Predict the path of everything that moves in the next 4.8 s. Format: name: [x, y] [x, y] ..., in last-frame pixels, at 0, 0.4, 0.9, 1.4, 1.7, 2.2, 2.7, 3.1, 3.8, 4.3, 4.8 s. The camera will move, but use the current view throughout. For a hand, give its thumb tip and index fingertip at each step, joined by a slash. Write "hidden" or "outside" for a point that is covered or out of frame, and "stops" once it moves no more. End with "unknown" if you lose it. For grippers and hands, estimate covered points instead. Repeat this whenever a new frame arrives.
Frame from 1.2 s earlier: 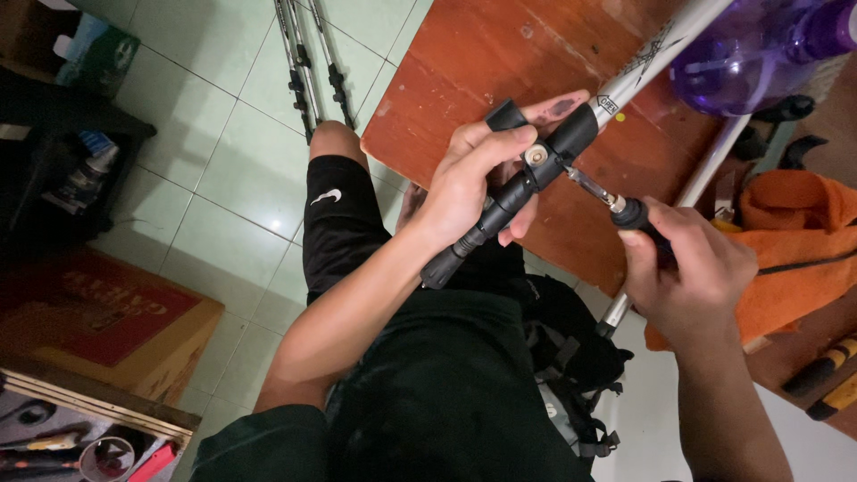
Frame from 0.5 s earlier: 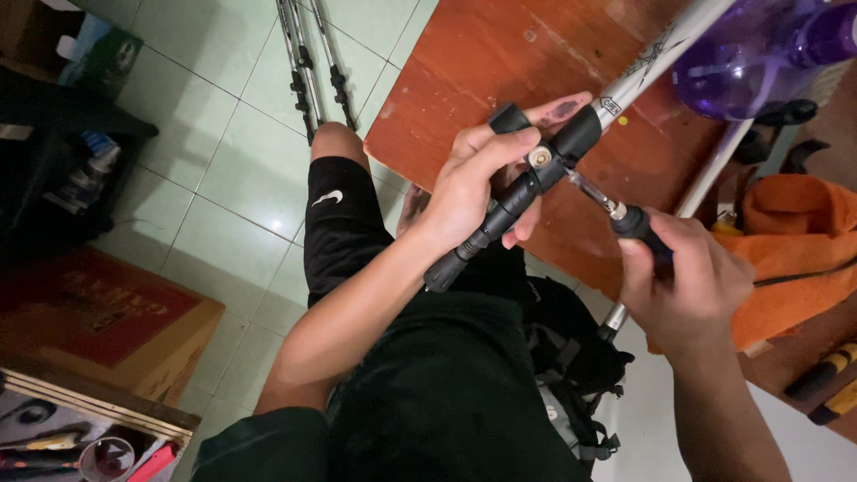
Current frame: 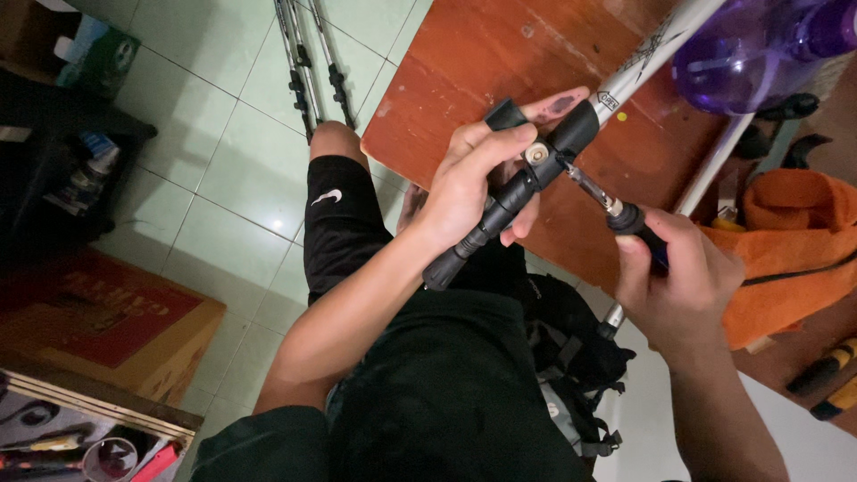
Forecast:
right hand: [629, 236]/[644, 217] [632, 241]/[646, 217] [629, 236]/[648, 220] [627, 238]/[648, 219] [625, 235]/[645, 219] [632, 235]/[644, 214] [634, 238]/[658, 219] [631, 220]/[654, 209] [623, 231]/[654, 220] [627, 224]/[652, 218] [634, 237]/[663, 224]

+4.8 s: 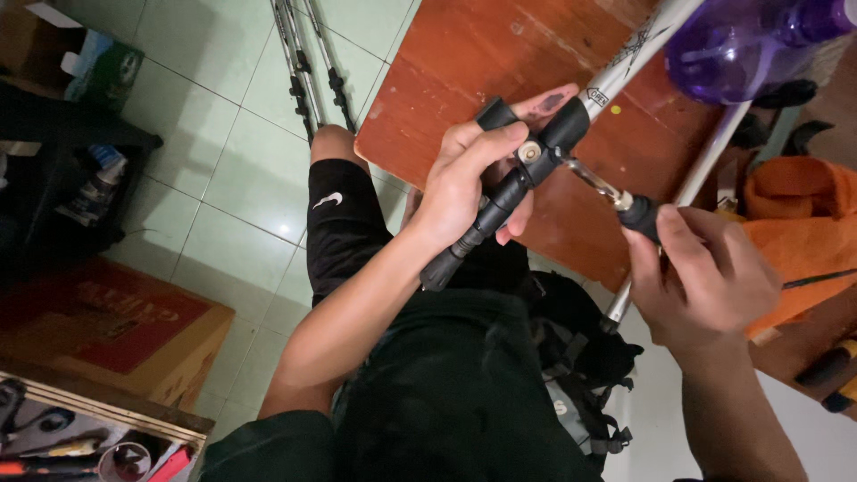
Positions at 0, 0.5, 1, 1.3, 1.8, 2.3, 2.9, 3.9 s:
right hand: [631, 230]/[659, 216] [642, 229]/[664, 221] [645, 233]/[671, 222] [638, 229]/[659, 218] [635, 225]/[650, 219] [648, 234]/[661, 219] [650, 236]/[663, 222] [650, 244]/[670, 231]

